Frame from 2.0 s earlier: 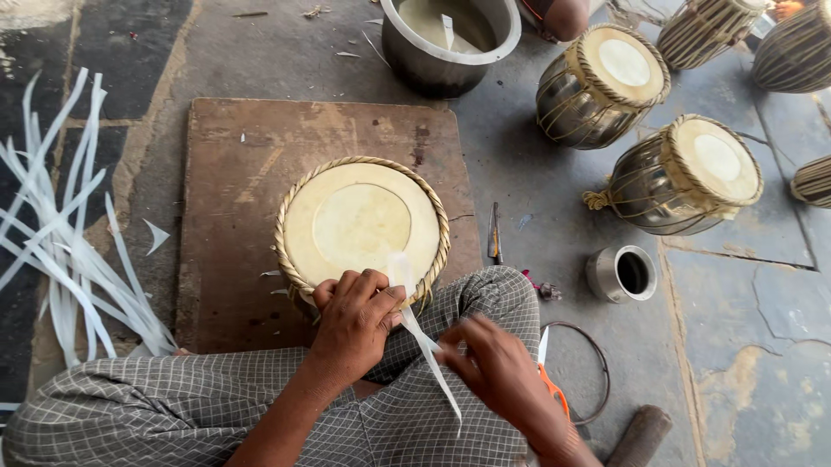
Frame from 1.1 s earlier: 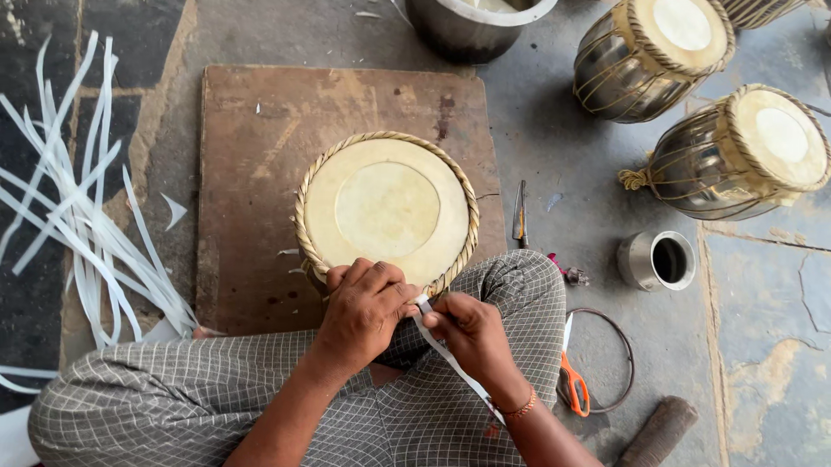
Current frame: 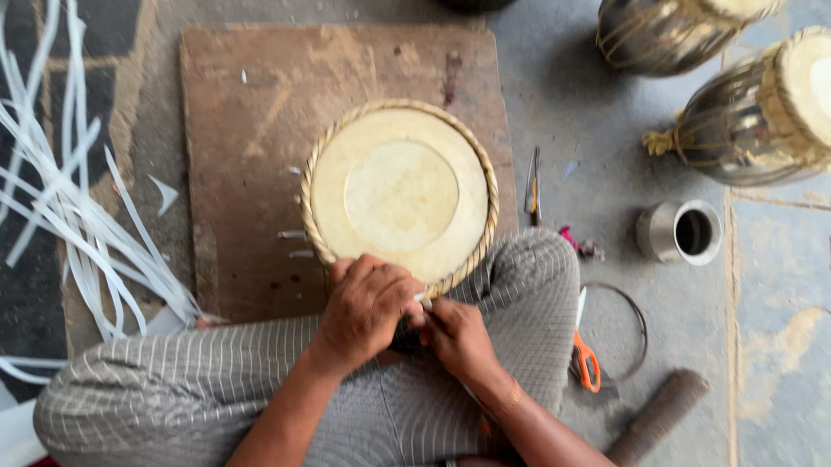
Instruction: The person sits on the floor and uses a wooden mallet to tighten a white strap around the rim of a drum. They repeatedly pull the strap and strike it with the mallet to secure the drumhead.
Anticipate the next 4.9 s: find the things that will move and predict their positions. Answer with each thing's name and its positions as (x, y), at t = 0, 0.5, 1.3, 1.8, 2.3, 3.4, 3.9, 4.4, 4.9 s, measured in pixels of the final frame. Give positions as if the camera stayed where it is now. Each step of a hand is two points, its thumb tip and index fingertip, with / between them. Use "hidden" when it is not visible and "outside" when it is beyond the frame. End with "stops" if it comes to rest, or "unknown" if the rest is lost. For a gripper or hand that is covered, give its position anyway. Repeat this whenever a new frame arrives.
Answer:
white plastic lacing strap: (426, 306) (464, 347) (446, 354) (446, 354) (446, 354) (409, 377) (355, 387) (403, 396) (407, 350)
wooden-handled awl: (474, 462) (474, 462) (469, 205) (392, 197) (422, 213) stops
left hand: (419, 301)/(415, 282) (353, 246)/(323, 210) (396, 262)/(399, 235) (384, 245)/(386, 219) (370, 291)/(366, 291) (358, 326)/(365, 334) (426, 388)/(437, 358) (402, 356)/(407, 353) (382, 296)/(380, 291)
right hand: (413, 315)/(418, 323) (497, 462)/(489, 438) (522, 156)/(515, 136) (386, 194)/(405, 166) (441, 267)/(449, 256) (483, 380)/(472, 391) (426, 398)/(421, 386) (412, 336)/(392, 336) (352, 449)/(340, 460)

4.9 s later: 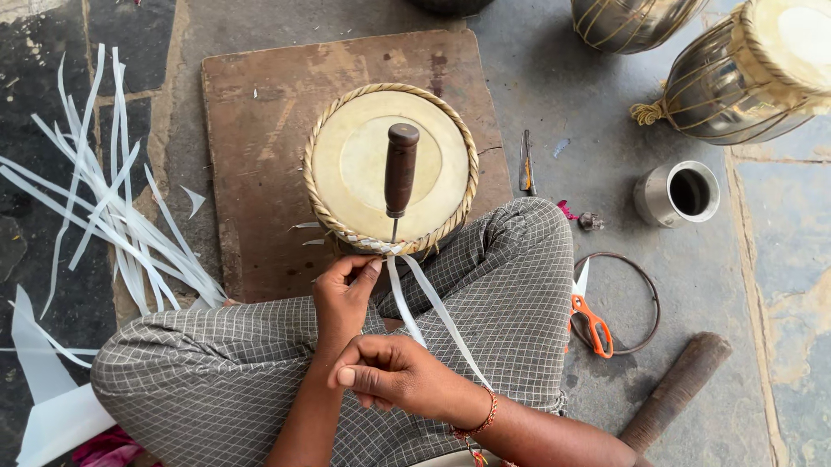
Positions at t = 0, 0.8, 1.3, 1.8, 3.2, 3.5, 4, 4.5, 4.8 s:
white plastic lacing strap: (405, 311) (398, 310) (383, 337) (394, 345) (394, 272) (393, 274) (455, 153) (434, 158) (443, 167)
wooden-handled awl: (399, 178) (399, 178) (399, 178) (405, 183) hidden (451, 370) stops
left hand: (378, 261)/(378, 258) (382, 260)/(379, 260) (387, 268)/(386, 259) (381, 267)/(379, 262) (399, 250)/(395, 228) (398, 247)/(391, 223) (401, 254)/(397, 231) stops
right hand: (344, 372)/(337, 386) (340, 390)/(336, 387) (420, 244)/(425, 231) (392, 144)/(387, 134) (421, 330)/(406, 319) (417, 260)/(414, 232) (489, 97)/(490, 98) (411, 219)/(413, 211) (426, 200)/(424, 196)

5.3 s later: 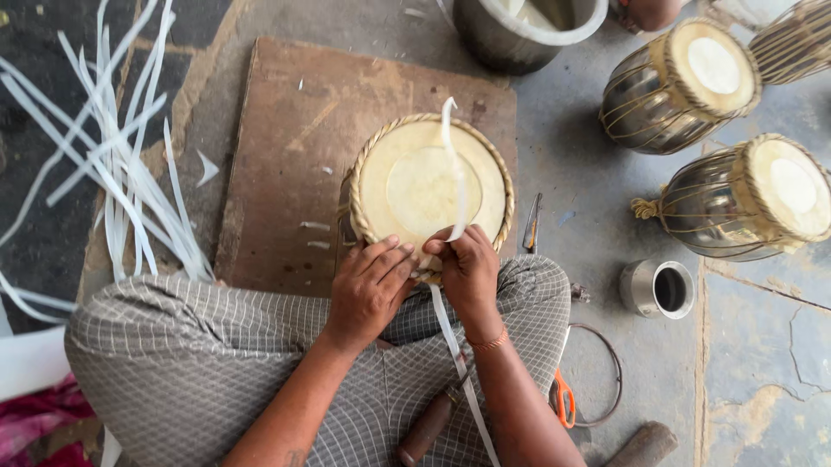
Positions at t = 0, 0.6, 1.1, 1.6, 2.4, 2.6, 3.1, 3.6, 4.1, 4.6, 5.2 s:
white plastic lacing strap: (460, 214) (441, 213) (441, 213) (441, 213) (441, 213) (441, 213) (422, 372) (349, 357) (404, 349) (407, 388) (383, 337)
wooden-handled awl: (434, 419) (431, 410) (476, 181) (420, 160) (438, 219) (446, 231) stops
left hand: (417, 278)/(416, 258) (424, 263)/(414, 246) (430, 244)/(421, 245) (424, 241)/(420, 229) (410, 243)/(410, 222) (391, 267)/(382, 262) (394, 301)/(406, 313) (401, 352)/(423, 356) (416, 338)/(420, 336) (395, 320)/(408, 321) (425, 383)/(431, 353)
right hand: (430, 241)/(435, 243) (441, 420)/(426, 395) (529, 168)/(529, 156) (409, 192)/(418, 185) (454, 181)/(445, 174) (466, 287)/(463, 295) (482, 383)/(472, 395) (437, 370)/(446, 367) (425, 324)/(389, 322) (438, 392)/(416, 379) (431, 386)/(429, 375)

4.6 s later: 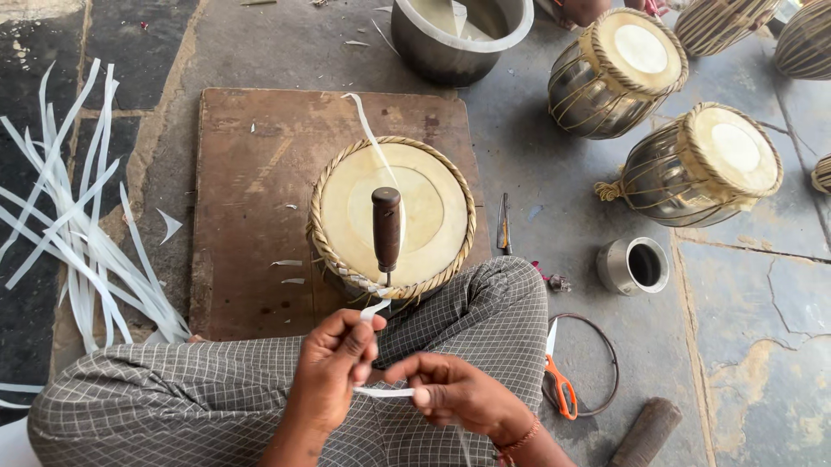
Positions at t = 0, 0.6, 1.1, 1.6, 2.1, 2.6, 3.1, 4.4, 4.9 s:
white plastic lacing strap: (383, 390) (356, 346) (378, 363) (339, 371) (344, 371) (353, 370) (378, 354) (398, 323) (436, 252)
wooden-handled awl: (386, 235) (386, 235) (386, 235) (386, 235) (386, 235) (379, 216) (388, 204) (406, 423) (406, 423)
left hand: (365, 327)/(379, 327) (407, 385)/(411, 355) (398, 393)/(395, 387) (359, 320)/(361, 309) (372, 317)/(373, 310) (375, 316)/(373, 308) (389, 312)/(402, 295) (394, 300)/(388, 293) (434, 284)/(429, 276)
right hand: (417, 390)/(395, 382) (409, 385)/(407, 376) (410, 345)/(409, 333) (335, 417)/(339, 415) (339, 423)/(337, 421) (356, 223)/(375, 176) (388, 193)/(381, 177) (420, 258)/(427, 254) (444, 256)/(446, 251)

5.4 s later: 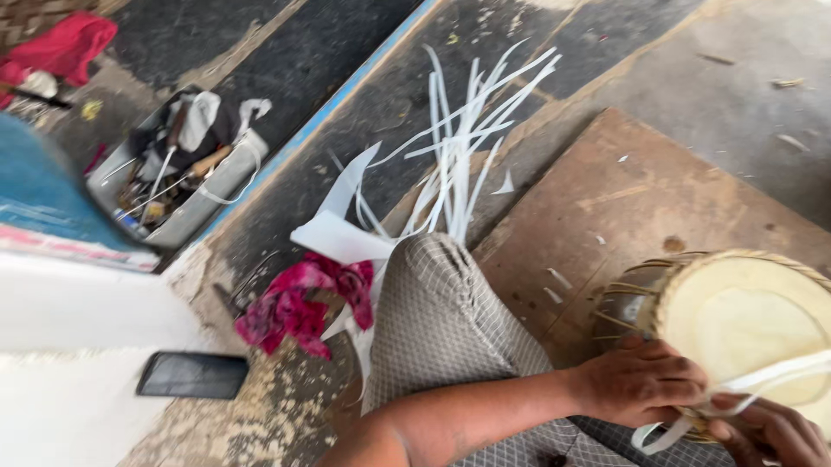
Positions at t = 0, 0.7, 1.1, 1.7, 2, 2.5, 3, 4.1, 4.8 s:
white plastic lacing strap: (727, 393) (738, 385) (765, 374) (720, 434) (689, 426) (730, 329) stops
wooden-handled awl: outside outside outside outside outside outside outside (822, 464) outside
left hand: (678, 414)/(690, 401) (681, 414)/(694, 399) (667, 410)/(684, 396) (649, 398)/(648, 381) (646, 400)/(644, 385) (631, 403)/(658, 376) (640, 409)/(662, 396) (649, 407)/(650, 385) (648, 403)/(648, 384)
right hand: (720, 409)/(730, 410) (718, 380)/(722, 383) (763, 381)/(763, 383) (666, 376)/(672, 375) (673, 387)/(677, 374) outside outside outside outside

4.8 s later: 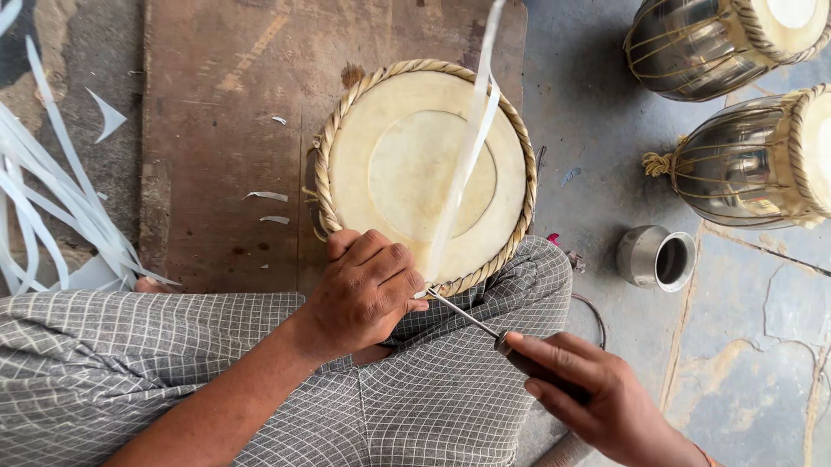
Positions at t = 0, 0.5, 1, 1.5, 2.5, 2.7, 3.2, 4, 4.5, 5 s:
white plastic lacing strap: (457, 188) (457, 188) (457, 188) (457, 188) (538, 203) (476, 205) (473, 337) (462, 328) (453, 322) (396, 248)
wooden-handled awl: (526, 359) (498, 365) (460, 374) (454, 417) (454, 417) (454, 417) (454, 417) (454, 417) (454, 417) (428, 385)
left hand: (427, 304)/(417, 291) (425, 304)/(418, 283) (423, 305)/(413, 289) (415, 302)/(420, 292) (454, 168)/(445, 168) (437, 192)/(421, 191) (434, 278)/(444, 277) (462, 305)/(454, 314) (479, 371)/(472, 351) (400, 268)/(379, 274)
right hand: (533, 389)/(513, 338) (496, 391)/(489, 341) (440, 388)/(461, 343) (464, 325)/(459, 310) (474, 237)/(483, 230) (475, 212)/(494, 210) (451, 302)/(429, 300) (457, 356)/(451, 351) (461, 352)/(453, 343) (412, 369)/(430, 320)

